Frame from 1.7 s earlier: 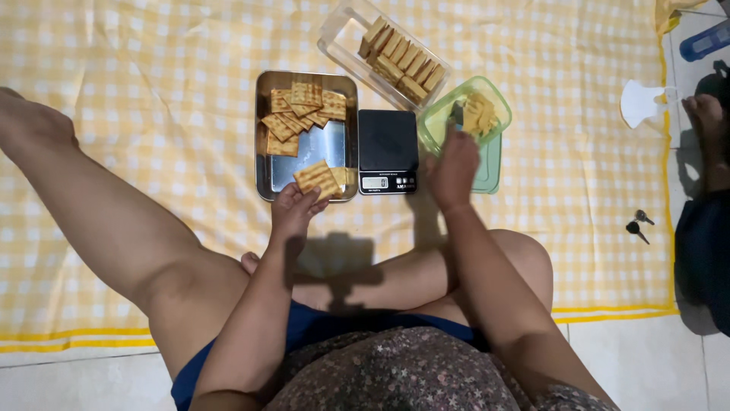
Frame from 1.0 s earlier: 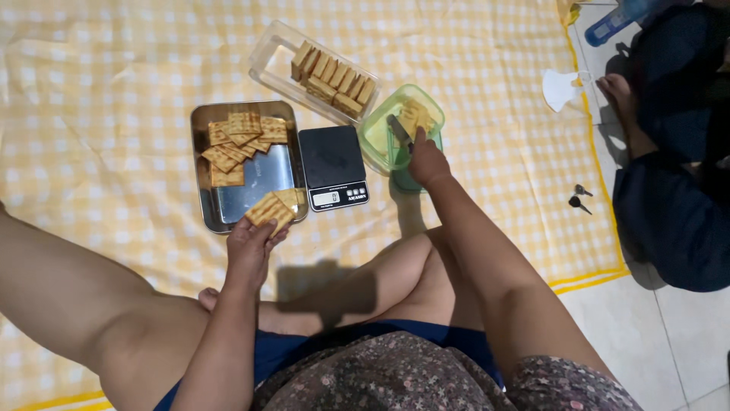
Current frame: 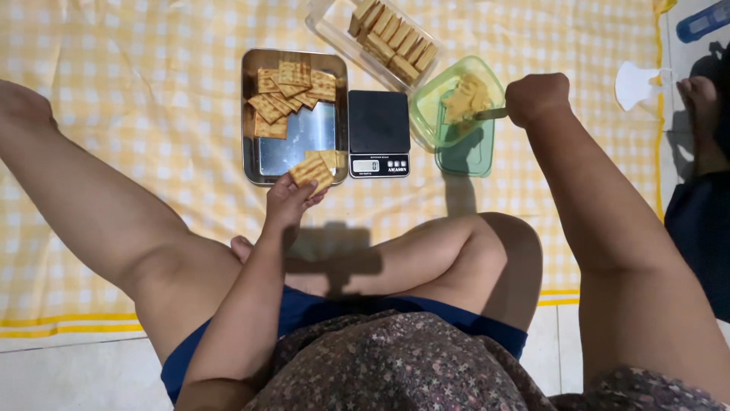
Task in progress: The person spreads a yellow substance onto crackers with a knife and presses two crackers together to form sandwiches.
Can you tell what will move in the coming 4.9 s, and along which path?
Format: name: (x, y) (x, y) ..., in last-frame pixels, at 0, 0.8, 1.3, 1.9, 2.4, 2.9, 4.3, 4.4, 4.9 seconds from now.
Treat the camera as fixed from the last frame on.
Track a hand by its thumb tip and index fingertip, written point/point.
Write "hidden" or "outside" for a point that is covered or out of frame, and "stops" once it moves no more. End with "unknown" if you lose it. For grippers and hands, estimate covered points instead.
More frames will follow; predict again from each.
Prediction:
square cracker: (311, 175) (312, 177) (311, 178) (313, 179) (310, 180) (310, 176) (313, 180) (317, 180) (335, 129)
purple-handled knife: (497, 113) (496, 99) (502, 98) (486, 95) (472, 93) (478, 104) (473, 128) (477, 127) (407, 128)
green plastic container: (457, 103) (454, 107) (450, 106) (452, 108) (452, 112) (456, 115) (454, 121) stops
left hand: (317, 183)/(309, 172) (317, 184)/(310, 177) (318, 186)/(309, 178) (320, 185)/(309, 179) (317, 186)/(307, 180) (315, 182)/(305, 177) (318, 188)/(305, 173) (322, 188)/(309, 170) (315, 120)/(326, 112)
right hand: (526, 110)/(523, 117) (520, 107)/(517, 107) (513, 122)/(513, 120) (493, 105)/(499, 106) (482, 104)/(483, 111) (415, 132)/(482, 108) (471, 132)/(474, 130) (477, 132)/(478, 128) (417, 146)/(415, 125)

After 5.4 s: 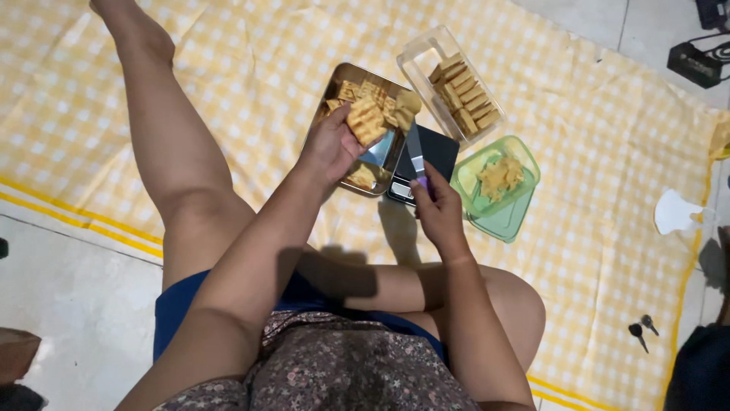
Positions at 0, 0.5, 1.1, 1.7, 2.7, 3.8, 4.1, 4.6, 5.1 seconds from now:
square cracker: (366, 121) (367, 131) (373, 130) (356, 125) (367, 144) (318, 160) (322, 159) (328, 161) (349, 167)
purple-handled knife: (419, 166) (408, 146) (403, 159) (402, 166) (386, 178) (466, 189) (482, 192) stops
left hand: (348, 105)/(367, 104) (351, 113)/(368, 112) (358, 117)/(370, 114) (338, 116)/(351, 111) (358, 131)/(357, 129) (305, 149)/(315, 146) (312, 147)/(319, 144) (316, 149)/(322, 147) (341, 153)/(352, 151)
right hand: (416, 183)/(420, 163) (430, 185)/(421, 153) (406, 186)/(410, 159) (411, 196)/(412, 169) (394, 199)/(393, 180) (477, 194)/(488, 192) (378, 158)/(382, 148) (369, 144)/(372, 143) (358, 180)/(349, 158)

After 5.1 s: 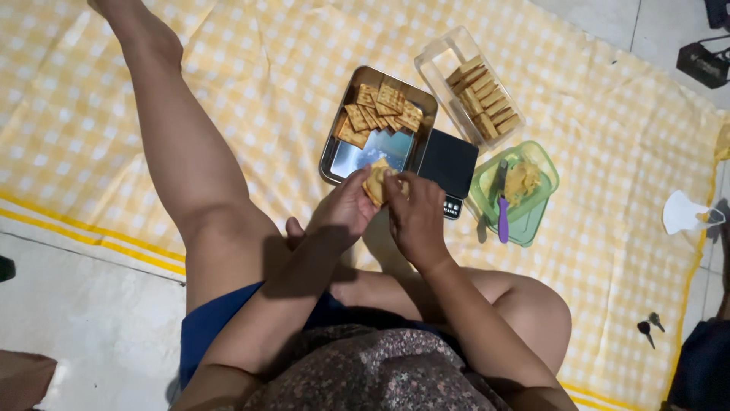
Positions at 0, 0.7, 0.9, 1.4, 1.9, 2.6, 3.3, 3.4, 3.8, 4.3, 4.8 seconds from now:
square cracker: (379, 183) (411, 211) (413, 218) (425, 217) (439, 239) (415, 220) (397, 202) stops
purple-handled knife: (503, 200) (503, 200) (503, 200) (503, 200) (503, 200) (503, 200) (537, 189) (544, 189) (531, 181) (536, 184) (519, 186)
green plastic container: (514, 184) (514, 184) (514, 184) (514, 184) (514, 184) (514, 184) (514, 184) (514, 184) (514, 184) (524, 183) (530, 190)
left hand: (368, 167)/(378, 164) (408, 201)/(414, 195) (420, 215)/(420, 201) (425, 208)/(429, 197) (428, 211)/(438, 216) (403, 193)/(419, 198) (385, 176)/(401, 184) stops
right hand: (391, 198)/(382, 176) (413, 233)/(418, 204) (432, 223)/(419, 209) (453, 243)/(450, 213) (514, 236)/(461, 211) (567, 207)/(565, 192) (529, 207)/(525, 209) (536, 208)/(532, 210) (518, 191)/(515, 196) (527, 194)/(527, 201) (496, 191)/(509, 201)

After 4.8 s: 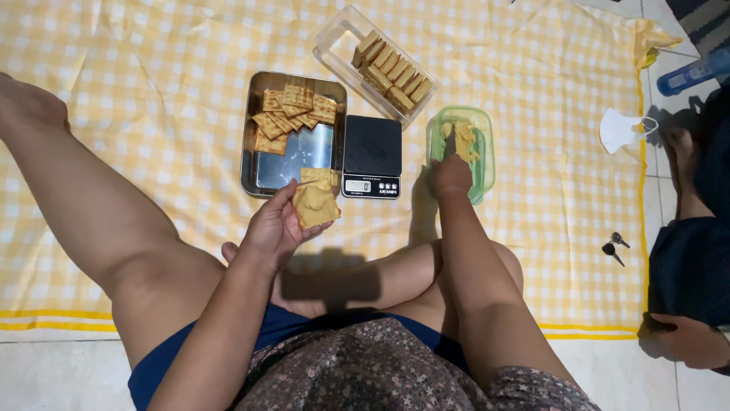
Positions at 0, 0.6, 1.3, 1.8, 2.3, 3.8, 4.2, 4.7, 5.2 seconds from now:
square cracker: (316, 203) (320, 202) (336, 175) (331, 167) (319, 159) (310, 171) (304, 170) stops
purple-handled knife: (451, 148) (459, 160) (415, 185) (366, 187) (359, 196) (346, 216) (345, 211) (356, 226) (352, 213)
green plastic container: (461, 150) (452, 150) (441, 164) stops
left hand: (296, 180)/(319, 184) (301, 178)/(323, 181) (305, 159)/(332, 152) (299, 157)/(317, 142) (286, 155)/(309, 145) (282, 161)/(298, 145) (272, 163)/(290, 147) (302, 168)/(302, 152) (291, 164)/(294, 156)
right hand: (430, 160)/(448, 166) (460, 156)/(451, 166) (418, 206)/(418, 187) (381, 225)/(373, 200) (376, 229)/(367, 205) (364, 226)/(356, 248) (370, 237)/(362, 216) (368, 223)/(343, 248) (369, 229)/(355, 218)

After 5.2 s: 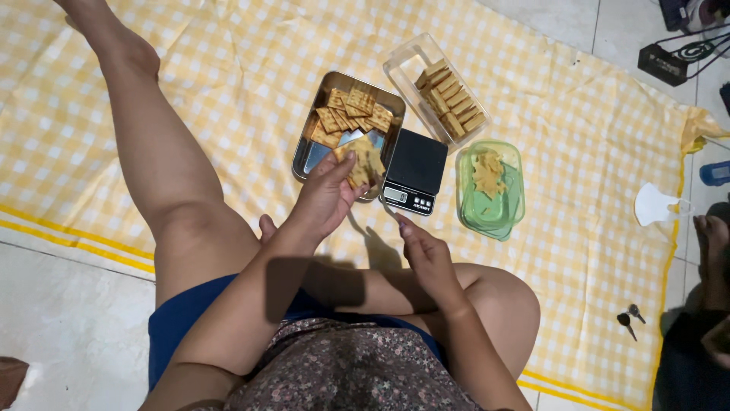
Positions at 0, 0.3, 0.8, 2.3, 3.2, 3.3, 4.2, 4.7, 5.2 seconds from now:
square cracker: (359, 163) (359, 161) (355, 157) (366, 160) (363, 161) (372, 167) (367, 156) (381, 171) (386, 162)
purple-handled knife: (391, 212) (393, 204) (408, 210) (396, 205) (417, 209) (418, 199) (413, 203) (413, 213) (408, 216)
left hand: (353, 152)/(355, 146) (354, 153)/(356, 148) (350, 150)/(353, 141) (347, 146)/(350, 142) (341, 148)/(353, 144) (349, 154)/(360, 150) (341, 144)/(359, 138) (360, 158)/(377, 155) (364, 147)/(375, 145)
right hand: (407, 229)/(395, 217) (398, 229)/(406, 207) (426, 215)/(411, 245) (411, 232)/(404, 217) (422, 232)/(424, 222) (420, 228)/(424, 212) (421, 236)/(430, 211) (427, 228)/(403, 236) (420, 232)/(402, 245)

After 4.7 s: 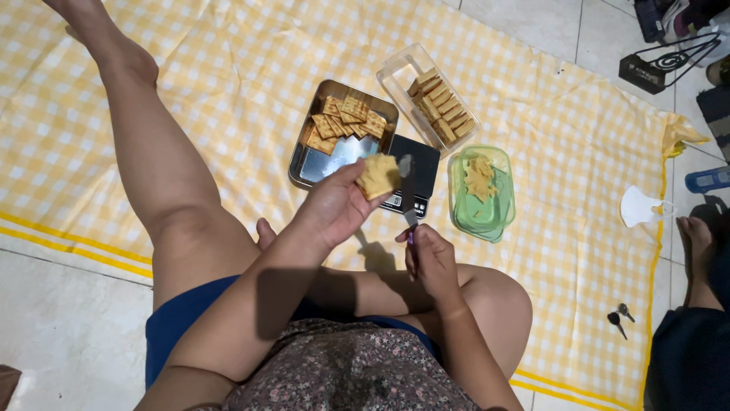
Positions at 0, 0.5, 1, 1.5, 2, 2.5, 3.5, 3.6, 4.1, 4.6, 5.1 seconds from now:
square cracker: (378, 175) (382, 166) (375, 155) (387, 181) (392, 186) (384, 183) (395, 177) (397, 177) (404, 203) (394, 200) (377, 185)
purple-handled knife: (409, 215) (404, 218) (492, 192) (495, 180) (475, 175) (480, 190) (464, 196) (450, 205) (442, 214) (448, 217) (455, 207)
left hand: (358, 162)/(374, 160) (361, 152)/(372, 150) (358, 130)/(372, 131) (370, 158)/(388, 162) (379, 164)/(392, 167) (369, 161)/(384, 164) (370, 150)/(399, 157) (372, 151)/(402, 158) (383, 156)/(411, 184) (374, 152)/(398, 181) (359, 136)/(382, 161)
right hand: (423, 230)/(400, 238) (416, 234)/(399, 247) (496, 209)/(483, 224) (496, 198)/(494, 201) (469, 193)/(473, 197) (481, 190)/(476, 190) (477, 209)/(469, 208) (471, 213)/(443, 221) (456, 209)/(451, 236) (465, 212)/(469, 240) (461, 220)/(443, 234)

